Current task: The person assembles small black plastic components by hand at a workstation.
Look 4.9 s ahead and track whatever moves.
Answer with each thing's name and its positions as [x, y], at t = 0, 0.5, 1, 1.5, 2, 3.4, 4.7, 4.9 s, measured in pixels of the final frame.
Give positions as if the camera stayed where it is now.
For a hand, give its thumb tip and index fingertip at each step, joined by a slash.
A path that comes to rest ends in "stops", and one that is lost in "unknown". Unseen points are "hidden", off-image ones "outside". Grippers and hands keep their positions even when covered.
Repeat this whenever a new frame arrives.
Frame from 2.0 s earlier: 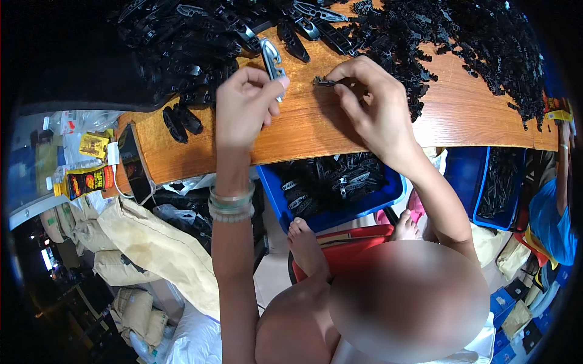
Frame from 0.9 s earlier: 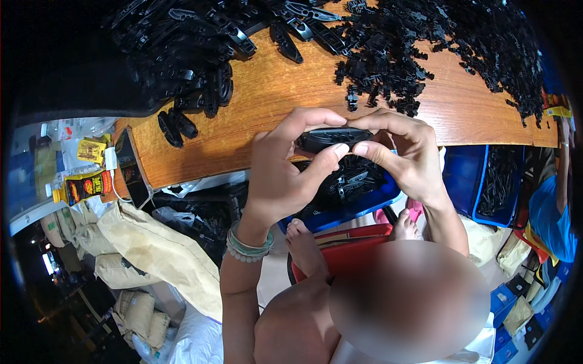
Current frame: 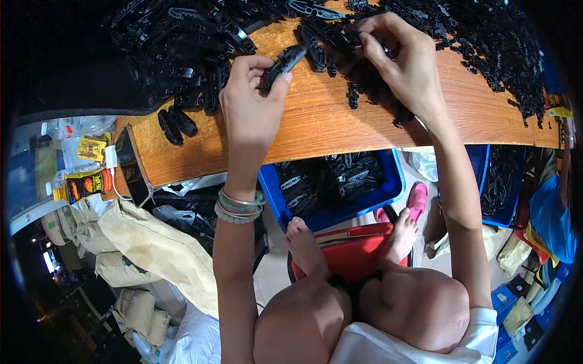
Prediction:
black oval plastic housing: [282, 66] [322, 93] [320, 91] hidden hidden hidden hidden hidden
small black plastic clip: [356, 37] [338, 85] hidden hidden hidden hidden hidden hidden
black oval plastic housing: [312, 47] [312, 47] [312, 47] [312, 47] [302, 38] [347, 106] hidden hidden
black oval plastic housing: [329, 35] [329, 35] [329, 35] [329, 35] [329, 35] [329, 35] [311, 60] [322, 77]
left hand: [284, 77]/[272, 70] [331, 105]/[322, 81] [325, 103]/[319, 85] [319, 66]/[307, 68] [313, 52]/[293, 47] [347, 119]/[348, 101] [313, 69]/[307, 52] [330, 84]/[327, 65]
right hand: [365, 42]/[362, 33] [354, 79]/[346, 69] [346, 98]/[350, 79] [349, 166]/[345, 151] [379, 36]/[374, 31] [366, 118]/[366, 96] [372, 73]/[369, 67] [367, 77]/[367, 68]

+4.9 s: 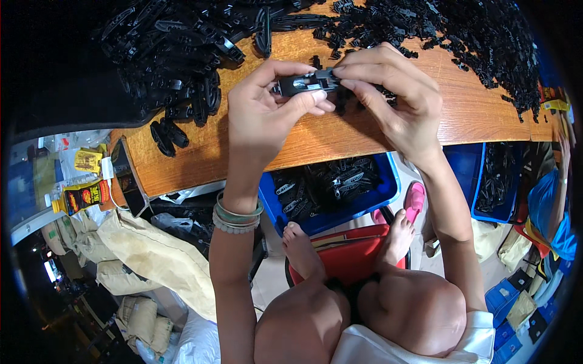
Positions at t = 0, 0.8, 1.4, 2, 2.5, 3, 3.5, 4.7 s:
black oval plastic housing: [305, 85] [320, 101] hidden hidden hidden hidden hidden hidden
black oval plastic housing: [302, 21] [302, 21] [311, 21] [294, 71] [319, 97] [324, 106] hidden hidden
small black plastic clip: hidden hidden hidden [364, 21] [338, 88] hidden hidden hidden
black oval plastic housing: [263, 31] [263, 31] [263, 31] [263, 31] [263, 31] [263, 31] [268, 21] [346, 134]
left hand: [315, 92]/[311, 71] [326, 108]/[327, 92] [292, 28]/[294, 13] [313, 79]/[296, 69] [337, 109]/[333, 86] [330, 116]/[335, 95] [276, 34]/[251, 40] [350, 134]/[331, 84]
right hand: [351, 82]/[350, 73] [345, 106]/[344, 89] [355, 37]/[352, 29] [372, 25]/[367, 16] [351, 92]/[352, 87] [347, 111]/[349, 90] [338, 104]/[340, 99] [358, 108]/[353, 96]

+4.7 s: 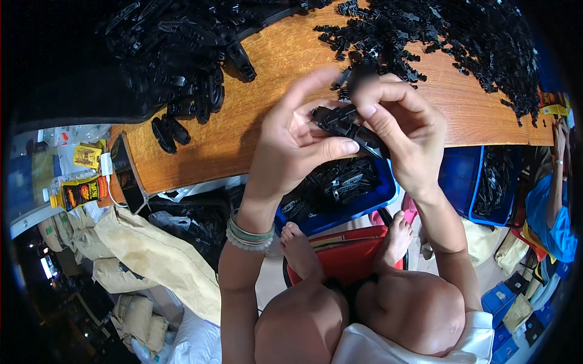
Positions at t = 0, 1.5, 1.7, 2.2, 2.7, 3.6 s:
black oval plastic housing: [239, 60] [234, 48] [261, 57] [318, 109] [329, 119] hidden
black oval plastic housing: hidden hidden hidden [240, 66] [240, 66] [236, 36]
left hand: [354, 134]/[336, 84] [244, 54]/[225, 66] [266, 74]/[252, 81] [324, 118]/[317, 96] [328, 127]/[326, 106] [250, 35]/[221, 39]
right hand: [363, 108]/[357, 96] [361, 76]/[356, 65] [348, 69]/[345, 63] [346, 101]/[345, 90] [351, 127]/[342, 107] [335, 106]/[327, 91]

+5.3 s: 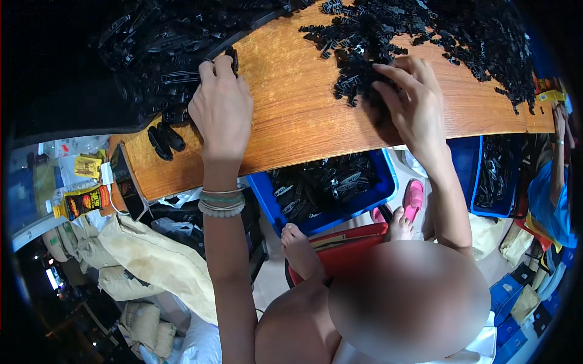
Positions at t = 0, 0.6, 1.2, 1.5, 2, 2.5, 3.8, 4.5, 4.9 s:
black oval plastic housing: [231, 60] [307, 95] [312, 118] [308, 121] [318, 125] [322, 129] hidden hidden hidden
small black plastic clip: hidden [358, 92] [330, 113] [327, 114] [335, 114] [343, 116] hidden hidden hidden
left hand: [239, 75]/[227, 59] [305, 118]/[298, 95] [327, 130]/[320, 103] [323, 127]/[316, 106] [330, 135]/[326, 114] [329, 138]/[325, 117] [192, 92]/[192, 73] [331, 134]/[326, 114] [332, 142]/[331, 121]
right hand: [387, 84]/[383, 69] [368, 103]/[372, 95] [354, 122]/[346, 110] [352, 124]/[341, 111] [357, 122]/[356, 108] [363, 122]/[359, 110] [417, 111]/[407, 94] [360, 125]/[349, 111] [351, 144]/[347, 122]

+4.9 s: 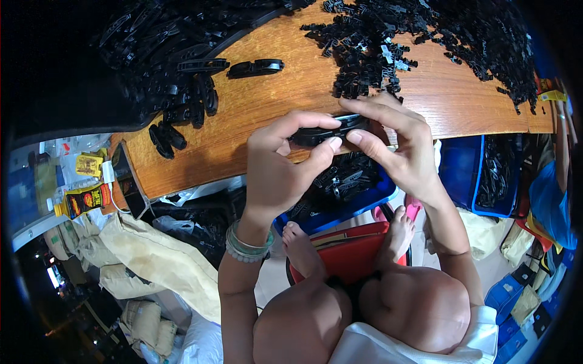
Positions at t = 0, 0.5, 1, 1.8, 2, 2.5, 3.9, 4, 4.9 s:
black oval plastic housing: [255, 68] [262, 67] [274, 76] [329, 113] [324, 113] [330, 126] hidden hidden hidden
black oval plastic housing: [203, 66] [203, 66] [203, 66] [203, 66] [203, 66] [203, 66] [236, 58] [238, 59] [317, 116]
left hand: [334, 140]/[333, 119] [256, 77]/[250, 58] [282, 79]/[262, 60] [335, 122]/[329, 104] [337, 122]/[329, 104] [335, 137]/[330, 119] [224, 70]/[225, 50] [253, 72]/[243, 48] [325, 124]/[327, 106]
right hand: [353, 142]/[350, 120] [351, 181]/[345, 170] [386, 68]/[383, 53] [360, 109]/[362, 100] [360, 116]/[352, 106] [353, 137]/[343, 112] [389, 56]/[388, 44] [395, 54]/[393, 45] [345, 121]/[344, 100]

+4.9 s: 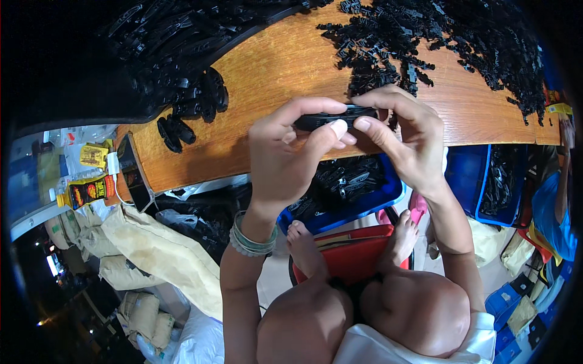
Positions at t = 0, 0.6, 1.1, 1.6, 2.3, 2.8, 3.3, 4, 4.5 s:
black oval plastic housing: [217, 89] [228, 78] [336, 92] [344, 126] hidden hidden hidden hidden hidden
small black plastic clip: hidden [424, 77] [366, 94] [355, 116] hidden hidden hidden hidden hidden
black oval plastic housing: hidden hidden [208, 97] [208, 97] [239, 90] [263, 86] [350, 118] [336, 134] hidden
left hand: [338, 126]/[340, 108] [234, 94]/[226, 87] [322, 121]/[312, 107] [349, 138]/[337, 112] [243, 102]/[228, 97] [262, 101]/[253, 90] [347, 131]/[338, 108] [345, 146]/[345, 128] [179, 124]/[170, 115]
right hand: [357, 124]/[356, 103] [432, 92]/[431, 78] [382, 106]/[378, 88] [370, 118]/[368, 111] [367, 205]/[358, 192] [407, 76]/[414, 74] [406, 98]/[397, 81] [366, 142]/[365, 119] [370, 177]/[360, 169]

